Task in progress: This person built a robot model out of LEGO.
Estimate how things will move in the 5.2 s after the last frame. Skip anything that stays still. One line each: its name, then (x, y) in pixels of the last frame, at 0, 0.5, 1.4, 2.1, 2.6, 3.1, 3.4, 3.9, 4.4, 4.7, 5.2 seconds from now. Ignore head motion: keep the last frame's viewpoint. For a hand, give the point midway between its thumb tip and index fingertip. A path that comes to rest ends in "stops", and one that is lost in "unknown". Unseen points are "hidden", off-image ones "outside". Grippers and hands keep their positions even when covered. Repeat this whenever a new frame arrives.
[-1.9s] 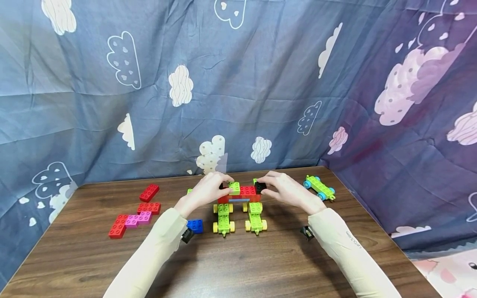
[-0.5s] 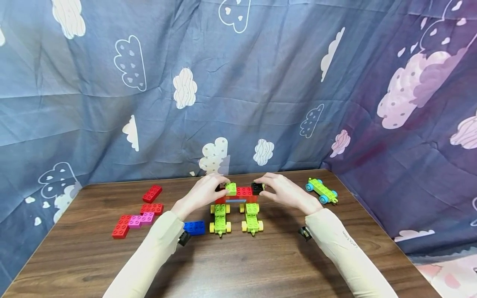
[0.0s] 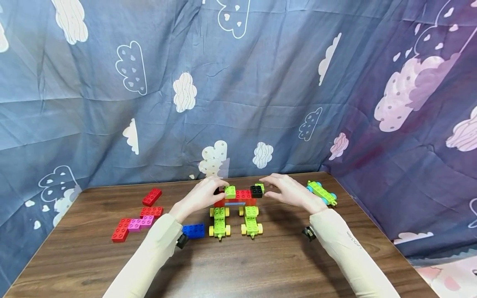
small lime green square brick: (261, 187) (261, 187) (261, 187) (268, 197) (272, 201) (274, 203) (277, 200) (277, 189) (268, 182) (261, 182) (249, 185)
right hand: (269, 188) (278, 189) (272, 191) (279, 199) (283, 203) (283, 203) (286, 199) (287, 187) (279, 181) (270, 181) (258, 184)

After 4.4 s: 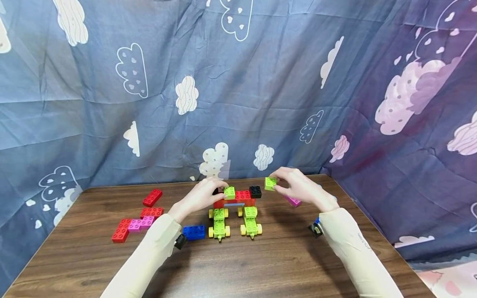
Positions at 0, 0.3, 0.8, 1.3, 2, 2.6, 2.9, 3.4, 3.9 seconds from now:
small lime green square brick: (270, 184) (262, 183) (251, 186) (244, 189) (242, 192) stops
right hand: (279, 183) (271, 183) (259, 186) (253, 188) (250, 192) stops

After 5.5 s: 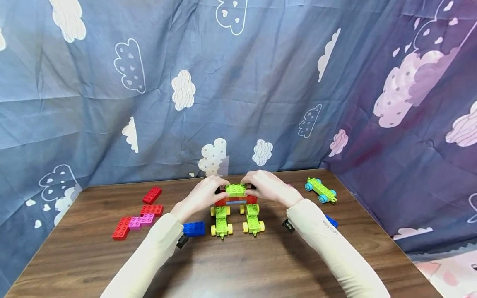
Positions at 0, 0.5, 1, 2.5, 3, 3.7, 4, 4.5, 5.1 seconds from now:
blue 2x4 brick: (194, 228) (194, 228) (194, 228) (194, 228) (194, 227) (194, 225) (192, 221) (190, 209) (200, 194)
left hand: (237, 191) (237, 191) (236, 189) (196, 226) (196, 230) (194, 224) (191, 219) (190, 210) (200, 195)

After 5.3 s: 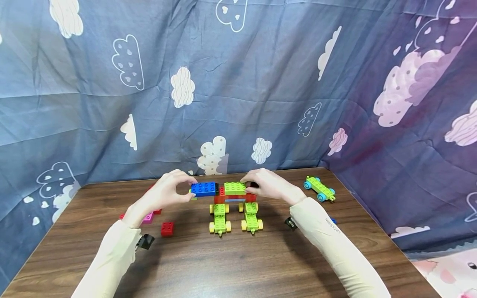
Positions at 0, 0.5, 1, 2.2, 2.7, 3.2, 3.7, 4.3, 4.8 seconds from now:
blue 2x4 brick: (203, 190) (214, 181) (227, 182) (234, 183) stops
left hand: (203, 191) (214, 183) (227, 182) (235, 185) stops

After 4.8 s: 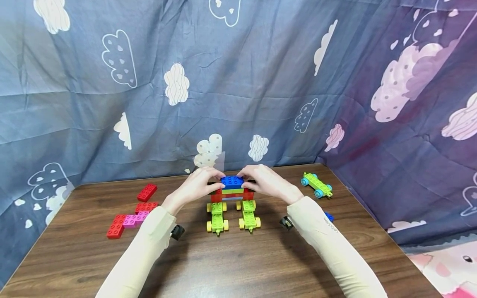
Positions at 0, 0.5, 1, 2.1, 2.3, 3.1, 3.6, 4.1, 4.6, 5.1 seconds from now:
blue 2x4 brick: (329, 217) (329, 217) (329, 217) (329, 217) (329, 217) (315, 219) (313, 218) (304, 212) (295, 199) (283, 187)
right hand: (247, 182) (247, 183) (254, 181) (314, 200) (320, 207) (324, 217) (325, 218) (319, 208) (311, 196) (300, 183)

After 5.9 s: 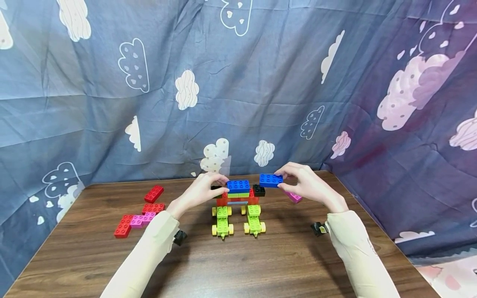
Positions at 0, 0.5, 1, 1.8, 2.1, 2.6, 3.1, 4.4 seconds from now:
blue 2x4 brick: (271, 180) (261, 180) (253, 181) (246, 180) (244, 181) (242, 181) (242, 181) (238, 181)
right hand: (285, 181) (274, 180) (267, 181) (259, 181) (258, 182) (256, 182) (257, 181) (252, 182)

